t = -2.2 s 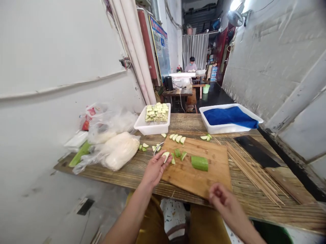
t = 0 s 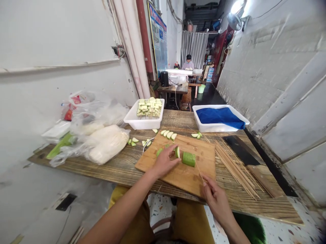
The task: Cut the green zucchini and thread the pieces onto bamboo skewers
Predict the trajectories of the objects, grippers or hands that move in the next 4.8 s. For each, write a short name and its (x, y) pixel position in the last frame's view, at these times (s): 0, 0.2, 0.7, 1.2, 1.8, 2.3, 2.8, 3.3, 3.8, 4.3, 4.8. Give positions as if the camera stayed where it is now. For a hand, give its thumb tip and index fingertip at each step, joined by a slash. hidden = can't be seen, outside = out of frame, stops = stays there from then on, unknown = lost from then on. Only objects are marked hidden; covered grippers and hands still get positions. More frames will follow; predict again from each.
bamboo skewer: (202, 178) (193, 181) (181, 185) (179, 185) (179, 185) (180, 186) (180, 188) (180, 182) (181, 183) (182, 180) (181, 180)
half-moon zucchini slice: (177, 152) (172, 151) (164, 152) (164, 152) (165, 152) (166, 153) (167, 155) (174, 155) (175, 157) (180, 163) (180, 164)
left hand: (181, 160)/(180, 145) (175, 157)/(175, 144) (164, 152)/(164, 148) (162, 151)/(164, 150) (162, 151)/(165, 150) (163, 151)/(165, 151) (166, 153)/(168, 153) (171, 152)/(173, 153) (172, 154)/(174, 155) (177, 158)/(178, 160) (179, 163)/(180, 163)
right hand: (203, 183)/(199, 176) (198, 192)/(193, 184) (188, 200)/(182, 191) (185, 197)/(178, 187) (184, 198)/(178, 189) (185, 198)/(178, 189) (183, 197)/(177, 189) (181, 188)/(175, 182) (181, 186)/(175, 182) (181, 183)/(174, 181) (182, 183)/(176, 183)

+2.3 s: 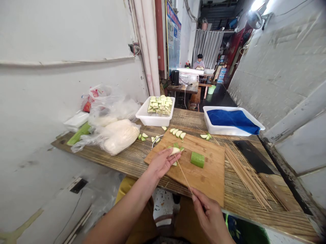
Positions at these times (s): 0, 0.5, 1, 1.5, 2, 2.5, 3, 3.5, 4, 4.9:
bamboo skewer: (188, 185) (188, 187) (189, 182) (189, 182) (191, 180) (190, 179) (212, 183) stops
half-moon zucchini slice: (175, 151) (177, 153) (184, 154) (184, 156) (190, 163) (190, 164) (211, 179) stops
left hand: (173, 149)/(175, 149) (176, 151)/(178, 152) (181, 151)/(183, 152) (183, 153)/(184, 154) (187, 158)/(188, 159) (190, 162)/(190, 162) (184, 163)/(185, 157) (196, 165)/(199, 153) (196, 164)/(195, 153) (193, 165)/(196, 151)
right hand: (193, 198)/(186, 188) (191, 197)/(185, 188) (190, 187)/(184, 181) (190, 186)/(183, 181) (190, 183)/(183, 180) (190, 182)/(184, 182) (211, 187)/(205, 187) stops

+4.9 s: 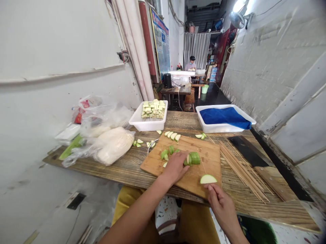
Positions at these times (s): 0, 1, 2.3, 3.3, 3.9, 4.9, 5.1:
bamboo skewer: (209, 184) (191, 185) (189, 189) stops
half-moon zucchini slice: (208, 180) (193, 189) (191, 192) (191, 192) (191, 192) (189, 189) (189, 189)
half-moon zucchini slice: (187, 159) (175, 151) (176, 156) (176, 156) (176, 155) (178, 157) (179, 158)
left hand: (189, 166)/(190, 152) (177, 153)/(175, 146) (174, 155)/(174, 151) (174, 155)/(173, 151) (174, 155)/(174, 151) (176, 157)/(177, 153) (177, 158)/(178, 154)
right hand: (209, 187)/(204, 188) (195, 196)/(190, 200) (193, 199)/(187, 202) (193, 201)/(187, 201) (193, 200)/(187, 202) (191, 197)/(185, 201) (191, 195)/(185, 200)

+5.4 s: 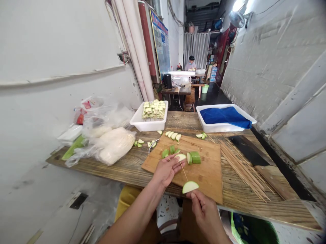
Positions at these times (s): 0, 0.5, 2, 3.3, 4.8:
bamboo skewer: (190, 186) (192, 183) (208, 176) (192, 185) (191, 184)
half-moon zucchini slice: (191, 187) (191, 183) (207, 175) (193, 187) (192, 187)
half-moon zucchini slice: (181, 157) (187, 163) (206, 166) (190, 179) (189, 178)
half-moon zucchini slice: hidden (177, 153) (177, 153) (177, 153) (180, 159)
left hand: (179, 157)/(179, 155) (185, 162)/(183, 161) (164, 151)/(162, 146) (176, 151)/(179, 152) (181, 158)/(180, 159)
right hand: (192, 194)/(187, 197) (193, 192)/(188, 195) (209, 182)/(203, 183) (196, 196)/(191, 198) (195, 195)/(190, 198)

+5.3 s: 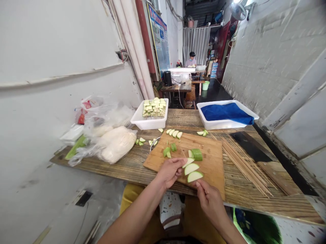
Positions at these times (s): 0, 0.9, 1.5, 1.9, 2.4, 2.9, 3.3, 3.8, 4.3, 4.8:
bamboo skewer: (195, 177) (198, 175) (198, 178) (191, 186) stops
half-moon zucchini slice: hidden (171, 166) (175, 158) (175, 156) (174, 156) (176, 158) (178, 158) (178, 159) (172, 155) (172, 156)
half-moon zucchini slice: (195, 177) (198, 175) (198, 178) (192, 188) (191, 188) (192, 188) (192, 188) (191, 187) (192, 191) (191, 190)
half-moon zucchini slice: (192, 169) (195, 168) (195, 170) (187, 179) (187, 179) (188, 180) (188, 179) (187, 179) (187, 182) (187, 181)
half-moon zucchini slice: (188, 162) (192, 161) (192, 164) (183, 172) (183, 173) (183, 173) (184, 173) (183, 172) (182, 175) (182, 174)
left hand: (187, 158)/(187, 161) (173, 167)/(173, 162) (176, 161)/(177, 154) (174, 154)/(176, 154) (173, 154)/(176, 155) (176, 155)/(177, 156) (178, 156)/(179, 157) (178, 157)/(178, 158) (170, 154)/(171, 155) (172, 154)/(172, 155)
right hand: (198, 183)/(193, 186) (200, 182)/(196, 184) (201, 186)/(195, 187) (195, 195)/(190, 198) (195, 195)/(190, 198) (195, 194)/(191, 200) (195, 194)/(191, 200) (194, 193)/(189, 198) (196, 200)/(192, 206) (195, 199)/(191, 204)

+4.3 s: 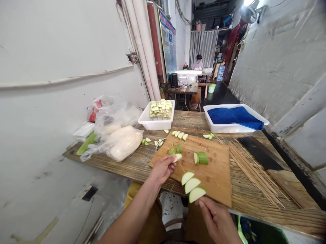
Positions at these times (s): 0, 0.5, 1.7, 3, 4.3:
bamboo skewer: (195, 191) (195, 191) (196, 193) (198, 179) (178, 193)
half-moon zucchini slice: (177, 157) (177, 158) (181, 163) (188, 157) (163, 158)
half-moon zucchini slice: (197, 195) (197, 194) (198, 197) (198, 180) (174, 185)
half-moon zucchini slice: (192, 185) (192, 185) (193, 187) (195, 171) (169, 175)
half-moon zucchini slice: (187, 178) (187, 177) (188, 179) (191, 164) (165, 166)
left hand: (176, 156)/(177, 156) (177, 156)/(178, 156) (181, 161)/(181, 162) (176, 155)/(179, 155) (144, 160)/(148, 163)
right hand: (202, 204)/(197, 210) (201, 203)/(196, 208) (202, 205)/(198, 213) (200, 188)/(194, 189) (185, 210)/(182, 215)

